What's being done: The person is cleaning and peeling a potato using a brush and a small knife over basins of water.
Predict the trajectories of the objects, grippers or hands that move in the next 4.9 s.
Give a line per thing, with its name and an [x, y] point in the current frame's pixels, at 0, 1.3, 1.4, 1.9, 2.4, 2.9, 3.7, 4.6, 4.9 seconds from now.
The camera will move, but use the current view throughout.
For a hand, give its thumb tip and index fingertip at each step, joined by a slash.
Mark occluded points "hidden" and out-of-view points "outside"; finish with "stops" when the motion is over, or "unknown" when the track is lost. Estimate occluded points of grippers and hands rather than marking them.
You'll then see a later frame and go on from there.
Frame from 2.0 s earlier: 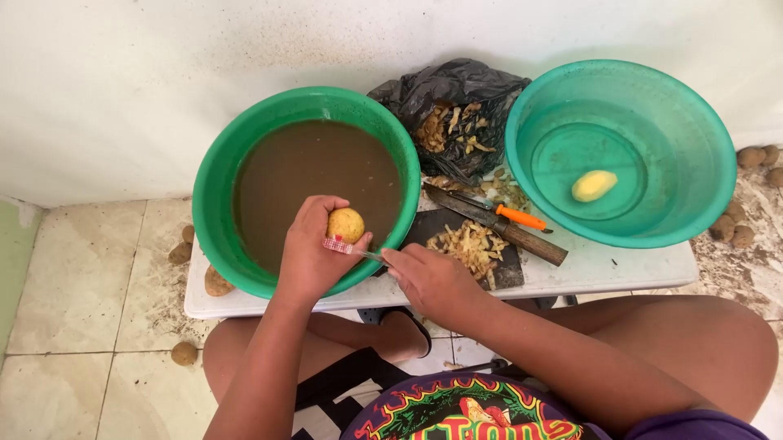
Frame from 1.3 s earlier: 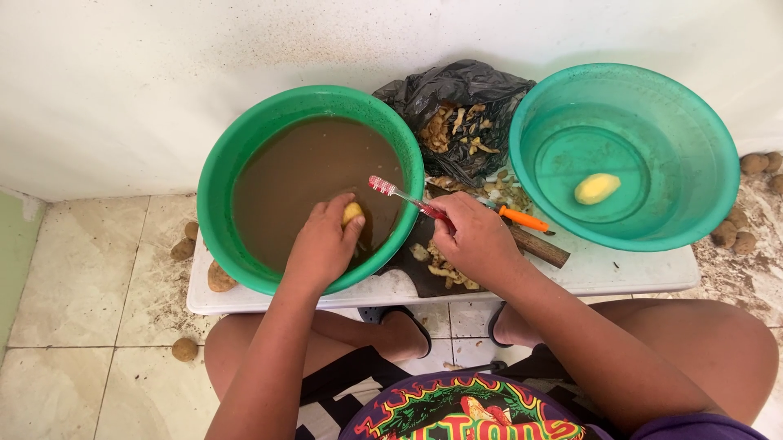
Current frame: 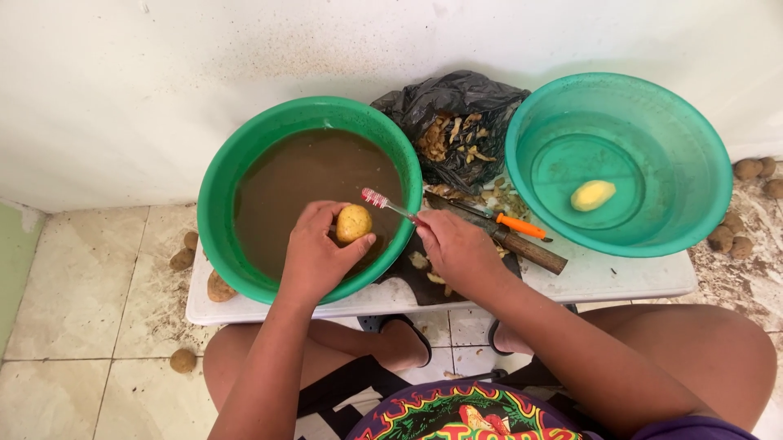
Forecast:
round yellow-brown potato: [354, 222] [349, 226] [347, 222] [341, 208] [301, 203] [305, 205] [429, 255] [435, 259] [438, 258]
red and white toothbrush: [405, 214] [398, 215] [423, 190] [429, 178] stops
orange-handled metal peeler: [500, 218] [500, 218] [500, 218] [500, 218] [500, 218] [465, 218] [505, 271] [476, 272] [482, 273]
left hand: [372, 238]/[348, 208] [373, 237]/[343, 208] [372, 233]/[344, 204] [350, 220]/[330, 192] [292, 205]/[292, 185] [299, 210]/[295, 184] [408, 237]/[426, 230] [412, 246]/[441, 245] [412, 245]/[438, 239]
right hand: [417, 231]/[419, 217] [416, 232]/[412, 221] [436, 213]/[436, 201] [445, 194]/[445, 177] [484, 220]/[484, 210] [491, 224]/[488, 216] [497, 279]/[502, 256] [469, 290]/[466, 273] [468, 291]/[467, 275]

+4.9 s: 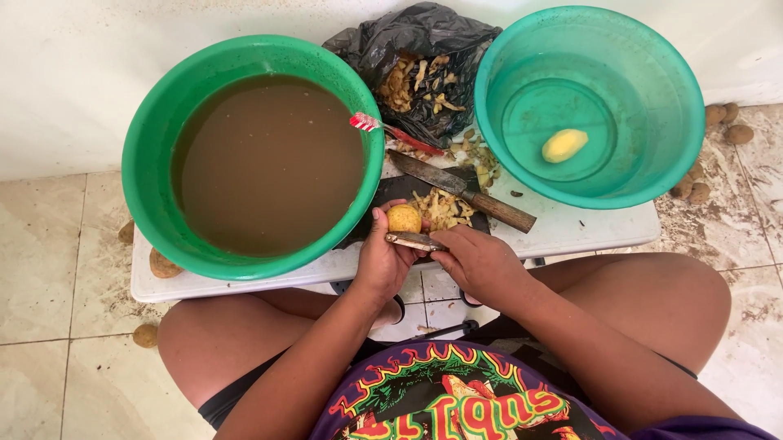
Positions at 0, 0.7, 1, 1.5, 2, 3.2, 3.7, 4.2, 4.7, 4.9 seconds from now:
round yellow-brown potato: [404, 221] [399, 226] [401, 228] [402, 230] [394, 229] [405, 233] [400, 237] [397, 236] stops
orange-handled metal peeler: [434, 246] [447, 235] [440, 246] [456, 221] [447, 233] [465, 217] [475, 213] [443, 234] [458, 231] [463, 231]
left hand: [375, 208]/[403, 201] [376, 211]/[399, 208] [372, 210]/[400, 208] [377, 213]/[398, 210] [376, 209]/[399, 209] [380, 213]/[402, 212] [381, 216]/[400, 216] [380, 212]/[396, 213] stops
right hand: [435, 254]/[434, 237] [441, 243]/[442, 224] [434, 254]/[432, 237] [443, 234]/[447, 215] [430, 242]/[428, 228] [451, 230]/[449, 228] [452, 234]/[454, 225] [433, 243]/[439, 233] stops

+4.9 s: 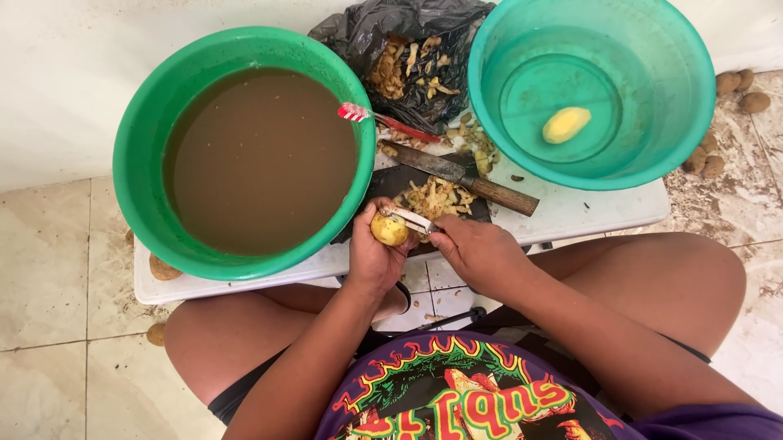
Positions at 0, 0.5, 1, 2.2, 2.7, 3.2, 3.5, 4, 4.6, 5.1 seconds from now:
round yellow-brown potato: [390, 227] [396, 223] [399, 220] [424, 210] [418, 215] stops
orange-handled metal peeler: [433, 229] [446, 207] [462, 190] [464, 210] [447, 217] [455, 214] [449, 216] [464, 205] [456, 213] [472, 195]
left hand: [371, 206]/[388, 205] [373, 205]/[394, 203] [374, 206]/[398, 199] [437, 235]/[416, 191] [434, 233]/[405, 201] [435, 234]/[403, 198] [433, 233]/[402, 198] [432, 228]/[405, 192] [434, 227]/[400, 191] [432, 232]/[404, 199]
right hand: [433, 234]/[435, 228] [444, 214]/[450, 203] [467, 208]/[447, 184] [453, 214]/[455, 178] [446, 223]/[445, 210] [451, 220]/[453, 205] [445, 226]/[448, 210] [461, 211]/[464, 199] [455, 222]/[457, 201] [469, 202]/[472, 192]

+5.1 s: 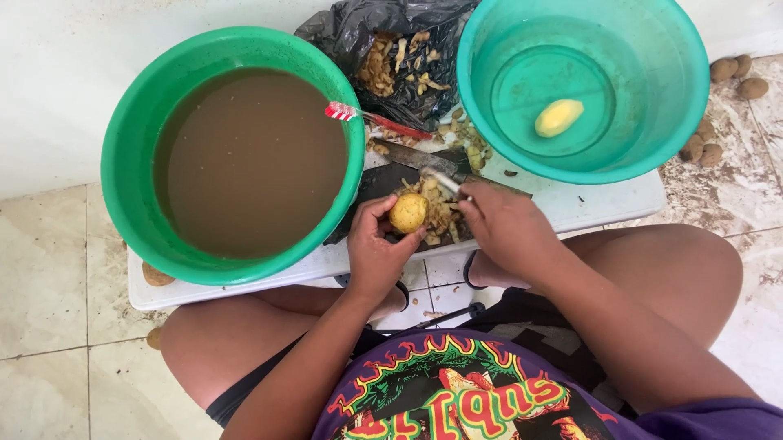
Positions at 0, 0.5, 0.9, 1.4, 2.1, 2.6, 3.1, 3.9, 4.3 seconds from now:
orange-handled metal peeler: [462, 193] [463, 192] [448, 209] [445, 210] [450, 205] [462, 192] [440, 215] [449, 204] [460, 192]
left hand: [424, 232]/[394, 199] [418, 227]/[390, 198] [422, 229]/[389, 193] [423, 229]/[388, 201] [421, 227]/[388, 195] [416, 229]/[382, 211] [418, 229]/[381, 210] [420, 232]/[381, 209] [424, 235]/[389, 204]
right hand: [460, 201]/[463, 191] [461, 201]/[466, 185] [448, 217]/[449, 199] [443, 221]/[446, 206] [447, 214]/[449, 197] [461, 200]/[464, 187] [438, 226]/[442, 206] [445, 212]/[448, 191] [461, 215]/[438, 182]

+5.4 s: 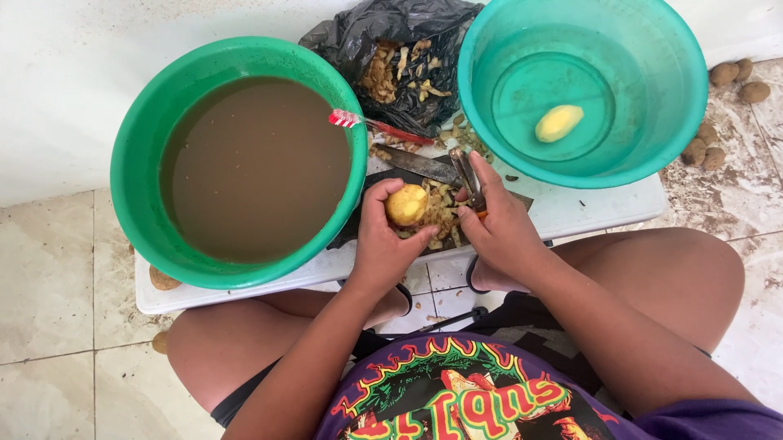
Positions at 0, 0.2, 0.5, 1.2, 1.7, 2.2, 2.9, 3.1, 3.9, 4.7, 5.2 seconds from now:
orange-handled metal peeler: [475, 196] [476, 195] [474, 190] [474, 216] [471, 207] [474, 200] [429, 228] [466, 185] [453, 200] [463, 194] [455, 220]
left hand: [437, 230]/[400, 187] [451, 234]/[405, 183] [453, 229]/[405, 184] [455, 235]/[406, 183] [425, 228]/[402, 190] [429, 233]/[400, 199] [423, 231]/[393, 199] [421, 232]/[387, 202] [424, 235]/[387, 206] [414, 228]/[397, 205] [426, 233]/[394, 199]
right hand: [466, 208]/[477, 150] [467, 213]/[484, 150] [470, 209]/[450, 185] [453, 231]/[464, 170] [459, 220]/[465, 185] [460, 217]/[465, 167] [437, 241]/[434, 231] [468, 203]/[467, 188] [457, 210]/[454, 196] [470, 211]/[454, 171] [461, 232]/[463, 181]

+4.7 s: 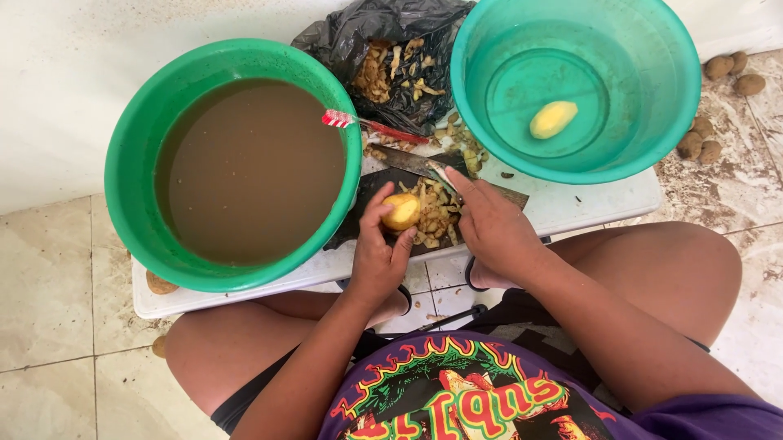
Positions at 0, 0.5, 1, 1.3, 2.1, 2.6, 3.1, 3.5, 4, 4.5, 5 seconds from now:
orange-handled metal peeler: [459, 192] [450, 218] [432, 216] [427, 226] [431, 220] [455, 184] [439, 212] [429, 215] [451, 190] [424, 231] [453, 198]
right hand: [466, 209]/[449, 169] [457, 230]/[458, 179] [438, 228]/[427, 204] [433, 235]/[424, 223] [435, 230]/[426, 211] [463, 199]/[450, 176] [445, 222]/[431, 198] [437, 227]/[423, 208] [459, 203]/[442, 176] [425, 241]/[413, 217] [457, 216]/[431, 193]

